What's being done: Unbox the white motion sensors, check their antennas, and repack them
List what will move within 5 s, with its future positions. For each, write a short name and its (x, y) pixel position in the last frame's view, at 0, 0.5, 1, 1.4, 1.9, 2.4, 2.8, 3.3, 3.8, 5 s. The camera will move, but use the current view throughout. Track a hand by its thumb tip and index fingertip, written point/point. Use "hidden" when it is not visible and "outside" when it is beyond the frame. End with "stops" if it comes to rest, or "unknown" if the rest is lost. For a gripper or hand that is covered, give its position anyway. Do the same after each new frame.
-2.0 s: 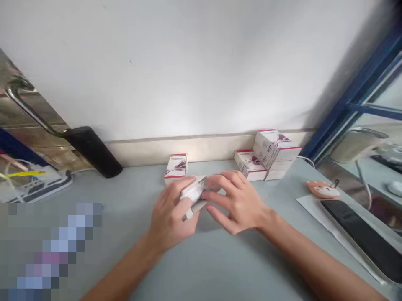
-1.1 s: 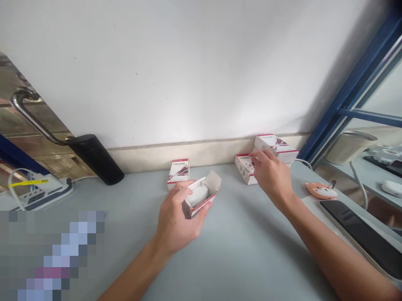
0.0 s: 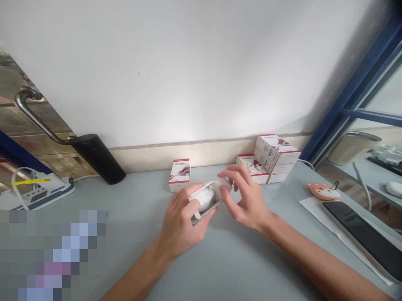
white and red cardboard sensor box: (205, 201) (206, 205) (208, 204) (205, 202) (209, 197) (212, 195) (211, 201) (210, 198) (211, 192) (205, 196)
white motion sensor with antenna: (204, 198) (203, 197) (205, 199) (202, 190) hidden hidden hidden hidden (215, 186) hidden
left hand: (209, 207)/(205, 205) (208, 205)/(192, 200) (207, 203)/(198, 193) (203, 196)/(189, 177) (209, 199)/(196, 171) (211, 199)/(196, 172) (209, 198)/(208, 185) (209, 196)/(190, 174) (211, 202)/(199, 183) (205, 199)/(203, 188)
right hand: (223, 189)/(219, 177) (220, 182)/(208, 185) (223, 187)/(210, 176) (220, 186)/(212, 169) (226, 183)/(224, 152) (232, 184)/(217, 165) (228, 181)/(216, 162) (234, 165)/(215, 169) (227, 177)/(212, 176) (223, 190)/(221, 194)

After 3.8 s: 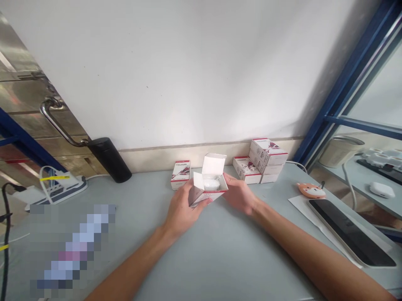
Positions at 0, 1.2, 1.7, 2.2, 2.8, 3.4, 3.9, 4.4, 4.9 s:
white and red cardboard sensor box: (207, 187) (202, 193) (204, 192) (203, 192) (212, 182) (205, 177) stops
white motion sensor with antenna: (211, 183) hidden hidden (219, 174) (243, 158) (210, 186) (210, 192) (206, 197) (206, 199)
clear plastic bag: hidden hidden hidden (220, 170) (243, 157) (213, 179) (226, 169) (215, 167) (206, 165)
left hand: (208, 197)/(197, 181) (203, 195)/(201, 185) (201, 193)/(201, 185) (195, 192)/(194, 182) (210, 187)/(211, 182) (201, 185)/(213, 185) (199, 186)/(213, 188) (198, 187)/(212, 187) (201, 191)/(212, 191)
right hand: (221, 175)/(209, 174) (220, 189)/(218, 192) (228, 185)/(222, 186) (235, 165)/(234, 171) (266, 150)/(261, 157) (230, 167)/(228, 171) (245, 159)/(244, 160) (203, 164)/(201, 162) (224, 185)/(217, 178)

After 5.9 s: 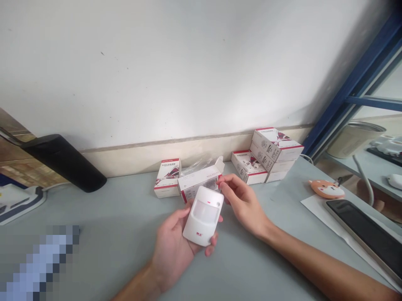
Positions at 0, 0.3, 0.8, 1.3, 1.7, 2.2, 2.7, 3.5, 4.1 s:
white motion sensor with antenna: (203, 217) (204, 214) (219, 240) (211, 247) (216, 251) (214, 252) (213, 255) (209, 248) (203, 243)
left hand: (192, 208)/(209, 204) (193, 205)/(209, 203) (207, 217)/(223, 228) (203, 218)/(229, 215) (208, 216)/(235, 230) (209, 215)/(236, 233) (210, 219)/(235, 246) (205, 214)/(231, 236) (198, 208)/(225, 220)
right hand: (222, 183)/(218, 188) (221, 178)/(222, 190) (301, 148)/(297, 163) (239, 176)/(236, 195) (289, 145)/(275, 158) (301, 134)/(287, 147) (316, 132)/(296, 145) (267, 158)/(258, 174) (237, 185)/(232, 202)

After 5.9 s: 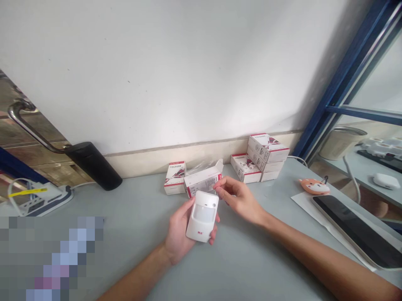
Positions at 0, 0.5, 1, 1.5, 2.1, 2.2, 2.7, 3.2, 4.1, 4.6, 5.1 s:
white motion sensor with antenna: (203, 217) (208, 222) (207, 225) (206, 224) (203, 217) (202, 216) (204, 217) (200, 213) (201, 212) (198, 208) (198, 210)
clear plastic bag: (202, 166) (202, 166) (202, 166) (202, 166) (202, 166) (202, 166) (202, 166) (204, 140) (210, 170) (217, 173) (216, 172)
left hand: (196, 196)/(215, 208) (202, 199)/(222, 218) (204, 202)/(221, 226) (204, 201)/(221, 221) (197, 195)/(216, 210) (197, 195)/(215, 208) (199, 198)/(216, 208) (194, 194)/(212, 202) (193, 192)/(206, 184) (191, 190)/(192, 182) (194, 191)/(204, 188)
right hand: (216, 188)/(216, 193) (233, 168)/(234, 175) (267, 144)/(266, 153) (253, 155)/(254, 162) (217, 191)/(219, 198) (219, 191)/(217, 194) (217, 156)/(208, 154) (219, 146)/(218, 147) (220, 177)/(214, 185) (217, 183)/(212, 190) (215, 184)/(210, 191)

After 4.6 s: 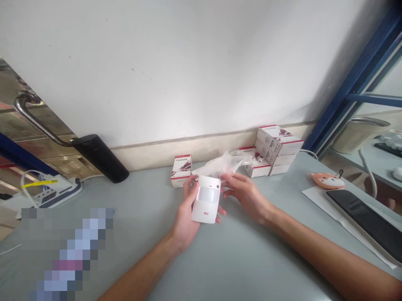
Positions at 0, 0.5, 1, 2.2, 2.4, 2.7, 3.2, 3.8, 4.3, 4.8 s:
clear plastic bag: (226, 165) (225, 164) (226, 164) (218, 162) (218, 162) (218, 161) (221, 161) (220, 160) (213, 160) (214, 158)
left hand: (199, 182)/(199, 174) (202, 184)/(212, 180) (201, 181)/(213, 178) (201, 186)/(203, 180) (198, 190)/(203, 178) (196, 198)/(202, 178) (196, 201)/(206, 182) (197, 195)/(204, 177) (199, 195)/(204, 179) (197, 188)/(200, 182)
right hand: (226, 175)/(220, 182) (224, 176)/(219, 184) (227, 174)/(218, 182) (225, 182)/(218, 181) (224, 181)/(219, 182) (223, 180)/(219, 181) (222, 180)/(220, 179) (224, 180)/(222, 176) (226, 182)/(223, 173) (223, 188)/(221, 188)

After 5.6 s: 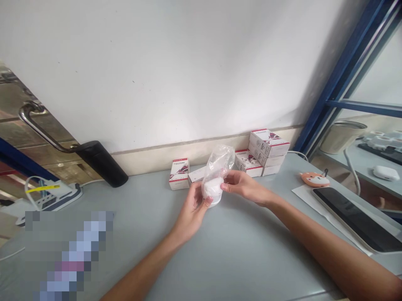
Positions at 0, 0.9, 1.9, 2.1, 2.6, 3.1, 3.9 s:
white motion sensor with antenna: (212, 191) (214, 189) (210, 187) (211, 192) (211, 187) (204, 184) (206, 188)
clear plastic bag: (219, 168) (213, 184) (213, 185) (214, 189) (214, 184) (207, 181) (209, 185)
left hand: (212, 196)/(211, 184) (215, 202)/(209, 181) (209, 193)/(200, 180) (207, 191)/(204, 186) (207, 193)/(197, 178) (203, 193)/(197, 175) (206, 196)/(203, 180)
right hand: (221, 187)/(214, 182) (218, 207)/(213, 197) (224, 169)/(228, 176) (226, 168)/(225, 174) (226, 171)/(226, 177) (224, 177)/(223, 171) (226, 174)/(227, 178)

